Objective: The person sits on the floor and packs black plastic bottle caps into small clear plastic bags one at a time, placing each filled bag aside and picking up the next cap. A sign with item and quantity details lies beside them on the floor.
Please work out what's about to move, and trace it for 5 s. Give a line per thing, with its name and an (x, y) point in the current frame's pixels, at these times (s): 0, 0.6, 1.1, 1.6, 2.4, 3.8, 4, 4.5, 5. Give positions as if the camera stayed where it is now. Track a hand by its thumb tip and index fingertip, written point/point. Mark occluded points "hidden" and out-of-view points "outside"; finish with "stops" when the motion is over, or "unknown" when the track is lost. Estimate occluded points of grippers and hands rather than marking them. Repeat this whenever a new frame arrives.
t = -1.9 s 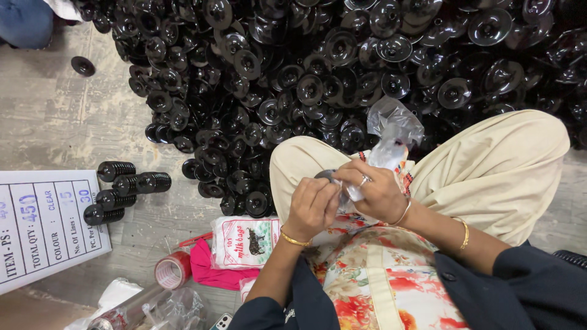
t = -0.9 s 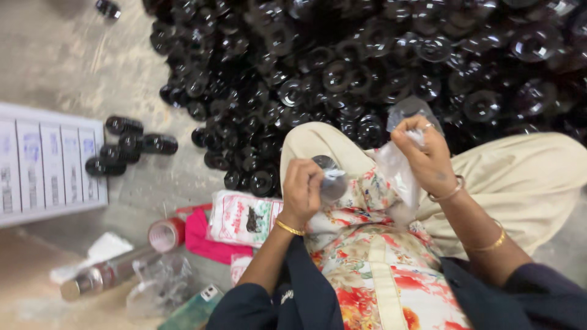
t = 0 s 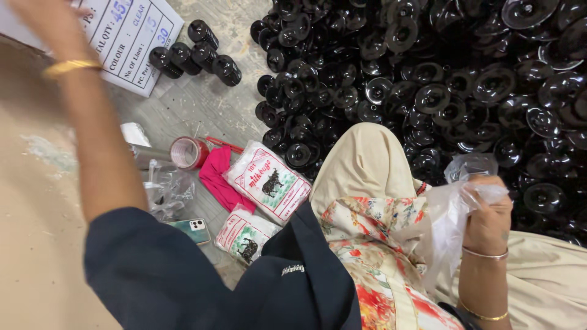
stack of black caps: (227, 71) (230, 70) (233, 94) (232, 100) (284, 111) (376, 145) stops
bunch of clear plastic bags: (447, 220) (449, 225) (437, 226) (435, 227) (432, 220) (407, 223) (412, 219) (405, 234) (393, 203)
single clear plastic bag: hidden hidden hidden hidden hidden hidden hidden (364, 196) (364, 151)
right hand: (464, 188)/(472, 190) (466, 195)/(478, 194) (449, 192)/(451, 191) (445, 194)/(446, 189) (449, 187)/(454, 183) (413, 184)/(402, 190) (428, 183)/(419, 187) (401, 199)/(408, 210) (387, 143)/(385, 146)

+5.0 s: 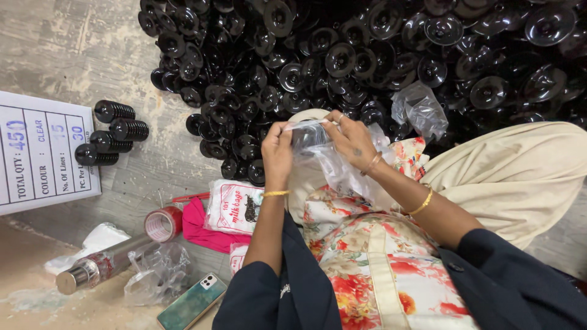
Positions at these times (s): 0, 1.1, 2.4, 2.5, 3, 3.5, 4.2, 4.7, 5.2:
stack of black caps: (308, 138) (348, 192) (341, 185) (346, 197) (343, 214) (343, 165) (359, 157) (357, 182) (360, 191)
bunch of clear plastic bags: (360, 172) (404, 131) (411, 138) (409, 139) (395, 198) (394, 194) (413, 208) (397, 205) (407, 199)
single clear plastic bag: (310, 139) (354, 198) (341, 180) (347, 195) (345, 212) (347, 166) (363, 158) (360, 181) (361, 189)
left hand: (286, 127)/(293, 126) (329, 211)/(336, 205) (352, 202)/(350, 185) (350, 208)/(352, 199) (340, 204)/(350, 198) (336, 180)/(331, 153) (362, 197)/(370, 187) (359, 169)/(366, 155) (362, 172)/(366, 166)
right hand: (324, 123)/(325, 124) (374, 197)/(373, 187) (381, 199)/(367, 193) (380, 201)/(367, 193) (360, 200)/(356, 192) (371, 158)/(373, 159) (386, 151)/(383, 157) (372, 174)/(372, 175) (375, 182)/(378, 167)

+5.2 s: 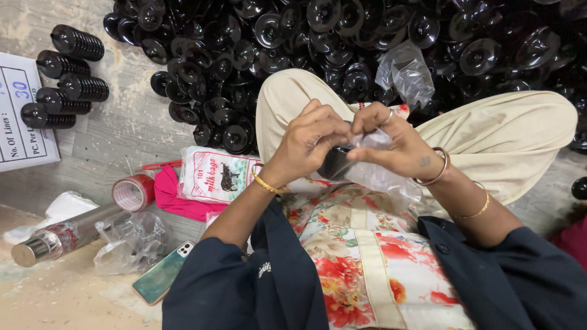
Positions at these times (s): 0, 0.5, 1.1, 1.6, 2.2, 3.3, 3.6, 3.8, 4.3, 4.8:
stack of black caps: (337, 160) (343, 119) (344, 118) (348, 116) (348, 113) (347, 129) (344, 154) (340, 157) (341, 110) (331, 113)
bunch of clear plastic bags: (385, 170) (384, 164) (413, 113) (390, 131) (383, 156) (369, 158) (381, 171) (385, 174) (414, 98) (367, 165)
single clear plastic bag: (339, 159) (344, 119) (345, 118) (349, 116) (350, 113) (350, 134) (345, 154) (341, 157) (341, 110) (333, 117)
left hand: (341, 140)/(345, 133) (332, 142)/(347, 127) (341, 140)/(348, 125) (333, 137)/(343, 121) (334, 138)/(341, 122) (345, 128)/(351, 119) (336, 134)/(344, 126) (330, 145)/(340, 134) (335, 131)/(337, 120) (333, 135)/(334, 127)
right hand: (355, 151)/(358, 135) (355, 137)/(367, 111) (356, 124)/(364, 106) (358, 130)/(357, 117) (370, 102)/(373, 105) (359, 123)/(362, 121) (352, 131)/(352, 114) (348, 136)/(346, 112) (347, 123)/(359, 115) (353, 133)/(347, 120)

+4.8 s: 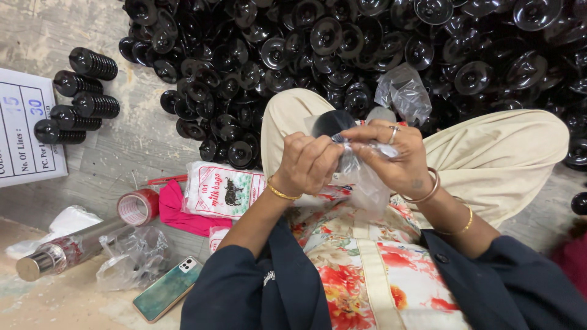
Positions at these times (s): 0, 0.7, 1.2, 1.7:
stack of black caps: (335, 129) (294, 137) (227, 124) hidden
bunch of clear plastic bags: (370, 179) (394, 150) (387, 146) (386, 141)
single clear plastic bag: (337, 133) (294, 136) (228, 127) hidden
left hand: (337, 150)/(337, 142) (288, 131)/(286, 130) (191, 124)/(193, 127) outside
right hand: (356, 148)/(350, 136) (392, 106)/(396, 97) (394, 113)/(401, 111) (389, 111)/(399, 106)

